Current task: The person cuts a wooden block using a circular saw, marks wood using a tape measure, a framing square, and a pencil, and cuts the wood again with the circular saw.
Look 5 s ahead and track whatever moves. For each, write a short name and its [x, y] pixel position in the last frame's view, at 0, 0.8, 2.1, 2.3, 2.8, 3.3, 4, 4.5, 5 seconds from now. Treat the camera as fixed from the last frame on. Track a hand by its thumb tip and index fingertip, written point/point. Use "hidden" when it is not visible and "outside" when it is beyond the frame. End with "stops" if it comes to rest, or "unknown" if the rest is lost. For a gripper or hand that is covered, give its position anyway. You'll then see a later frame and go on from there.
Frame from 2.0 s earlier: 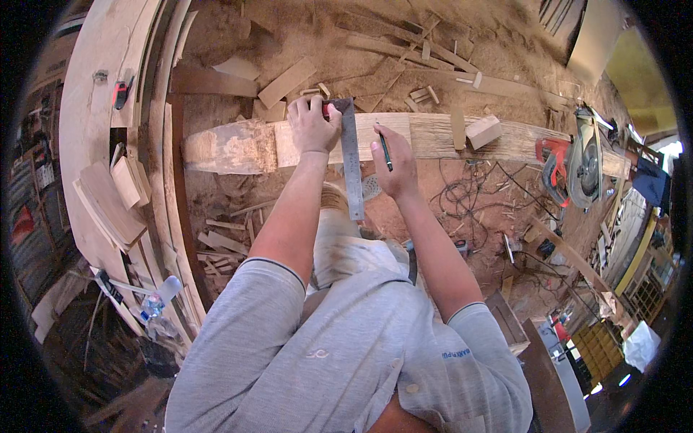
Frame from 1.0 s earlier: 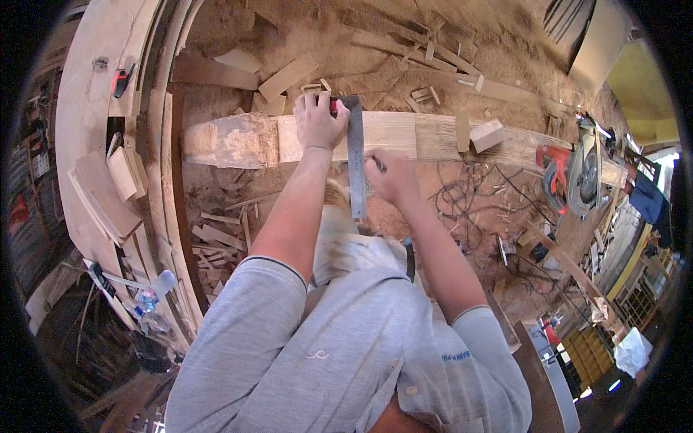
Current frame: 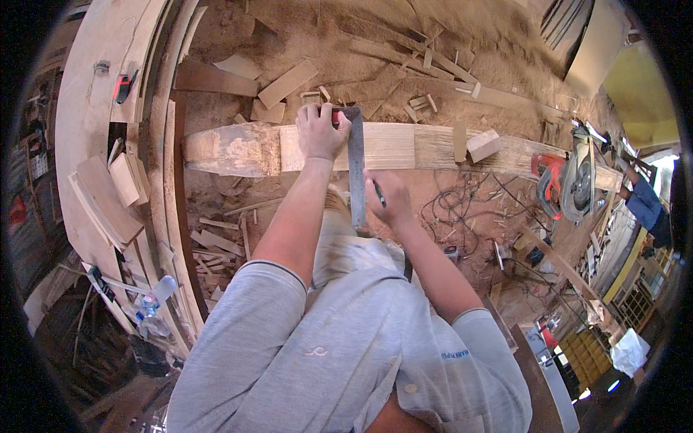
steel try square with red handle: [356, 154] [414, 107] [215, 169] stops
dark pencil: [379, 193] [429, 171] [279, 148] [262, 146] [244, 139] [227, 156] stops
red circular saw: [567, 181] [567, 181] [567, 181] [567, 181] [567, 181] [567, 181] [566, 182] [562, 134] [444, 83]
pale wooden block: [346, 148] [346, 148] [346, 148] [346, 148] [346, 148] [353, 140] [337, 122] [304, 111] [300, 109]
left hand: [341, 115]/[330, 110] [339, 114]/[324, 95] [240, 131]/[240, 133] [265, 144]/[265, 147] [255, 141]/[245, 135] [347, 171]/[326, 127] [300, 152]/[290, 178] [268, 141]/[268, 173] [273, 147]/[272, 182]
right hand: [370, 180]/[366, 176] [422, 161]/[424, 161] [268, 161]/[287, 163] [263, 168]/[276, 164] [383, 142]/[388, 140] [512, 206]/[533, 200] [535, 195]/[551, 183] [566, 151]/[565, 126] [477, 111]/[472, 88]

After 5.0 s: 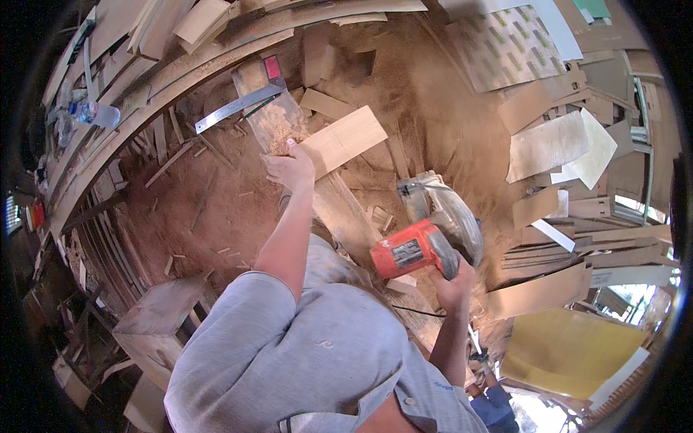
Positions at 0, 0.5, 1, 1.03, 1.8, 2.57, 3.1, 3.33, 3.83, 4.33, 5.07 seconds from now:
red circular saw: [429, 234] [379, 179] [389, 176] [389, 177] [383, 177] stops
right hand: [430, 265]/[440, 251] [413, 185]/[398, 190] [424, 171]/[411, 174] [423, 172]/[410, 175] [416, 174]/[409, 180] stops

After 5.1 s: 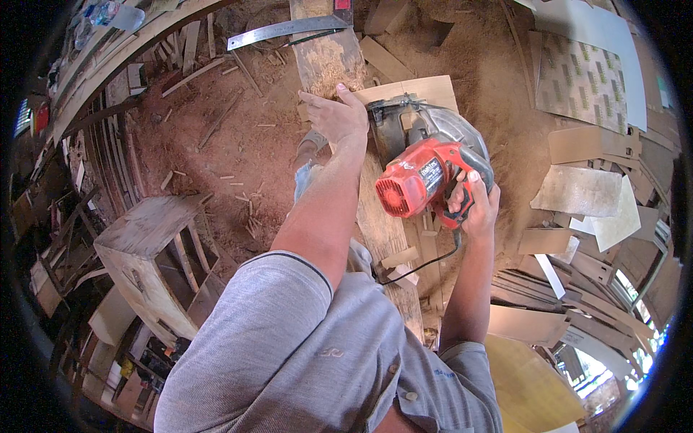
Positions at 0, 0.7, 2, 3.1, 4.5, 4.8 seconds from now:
pale wooden block: [382, 94] [382, 94] [378, 95] [366, 102] [360, 109] [359, 111]
left hand: [340, 87]/[297, 96] [341, 88]/[297, 97] [341, 91]/[297, 99] [342, 92]/[299, 100] [344, 98]/[300, 106] [345, 100]/[301, 107]

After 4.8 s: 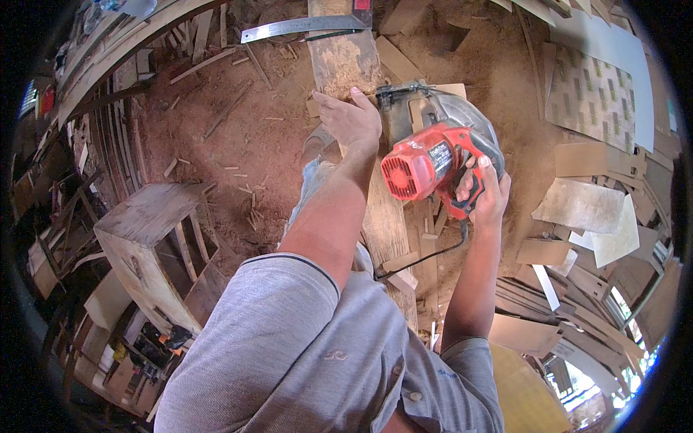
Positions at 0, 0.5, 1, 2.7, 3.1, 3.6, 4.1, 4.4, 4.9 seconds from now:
pale wooden block: [368, 102] [369, 103] [370, 105] [356, 115] [355, 115] [355, 118] [356, 122] [356, 125] [356, 129]
left hand: [355, 91]/[311, 94] [354, 92]/[311, 97] [356, 95]/[311, 98] [358, 105]/[315, 107] [359, 107]/[315, 109] [359, 111]/[316, 113] [361, 115]/[318, 118] [362, 118]/[320, 121] [363, 122]/[320, 124]

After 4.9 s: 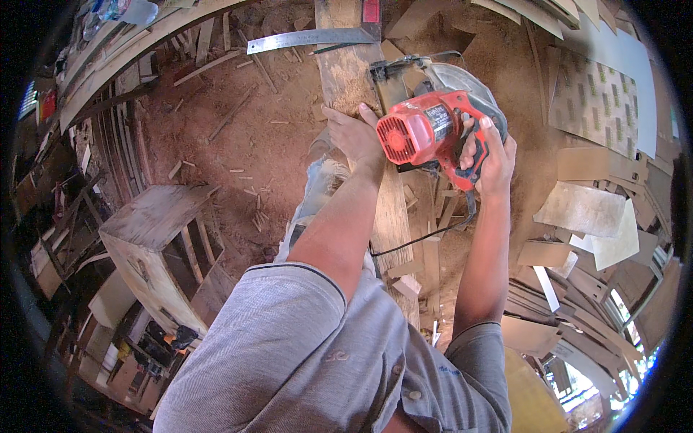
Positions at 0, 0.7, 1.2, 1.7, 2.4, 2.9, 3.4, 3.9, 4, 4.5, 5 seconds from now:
red circular saw: [440, 119] [439, 122] [440, 129] [434, 155] [433, 323] [407, 341] [397, 331] [400, 329] [401, 330] [406, 337] [404, 344]
pale wooden block: [355, 114] [357, 104] [359, 90] [380, 79] [393, 84] [394, 113] [444, 267] [431, 329] [424, 333] [347, 342] [265, 260]
left hand: [362, 106]/[319, 108] [356, 93]/[316, 97] [352, 75]/[312, 81] [347, 60]/[308, 65] [384, 66]/[336, 35] [387, 139]/[398, 94] [454, 234]/[475, 260] [444, 312]/[466, 319] [438, 314]/[456, 325] [331, 347]/[409, 327] [249, 275]/[284, 254]
right hand: [486, 118]/[469, 122] [483, 122]/[467, 130] [481, 129]/[466, 135] [473, 168]/[458, 169] [437, 334]/[446, 330] [385, 331]/[401, 339] [369, 305]/[395, 318] [379, 293]/[408, 311] [378, 294]/[408, 313] [372, 309]/[399, 329] [369, 305]/[400, 330]

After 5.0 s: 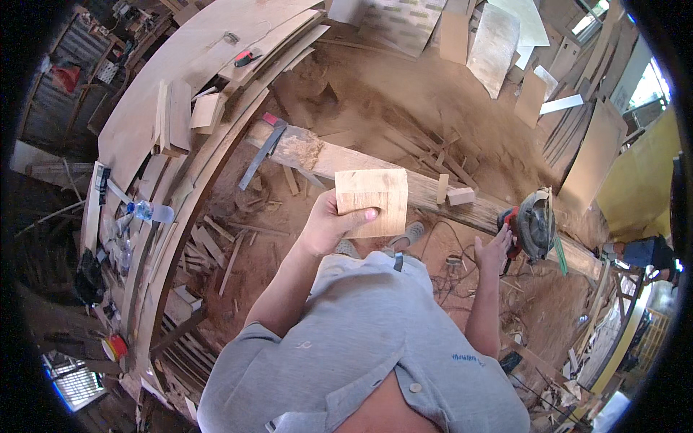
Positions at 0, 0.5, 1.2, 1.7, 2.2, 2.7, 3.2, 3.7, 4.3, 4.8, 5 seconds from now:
pale wooden block: [371, 201] [341, 203] [322, 191] [297, 162] [294, 166] [296, 170] [300, 169] [286, 157] [262, 136] stops
square wooden offcut: hidden hidden hidden [327, 160] [327, 160] [327, 159] [329, 82] [291, 70] [206, 102] [184, 131] [181, 138]
left hand: [372, 213]/[376, 194] [343, 217]/[346, 197] [311, 165]/[310, 172] [291, 128]/[285, 138] [279, 137]/[279, 146] [278, 143]/[279, 150] [287, 140]/[284, 144] [289, 100]/[303, 101] [224, 118]/[236, 112] [209, 147]/[208, 141] [204, 154]/[202, 150]
right hand: [478, 239]/[509, 223] [413, 202]/[419, 180] [343, 180]/[344, 178] [355, 142]/[356, 144] [334, 176]/[338, 176] [335, 172]/[340, 173] [345, 116]/[348, 107] [315, 115]/[313, 98] [238, 149]/[241, 156] [227, 174]/[234, 175] [224, 178]/[229, 176]

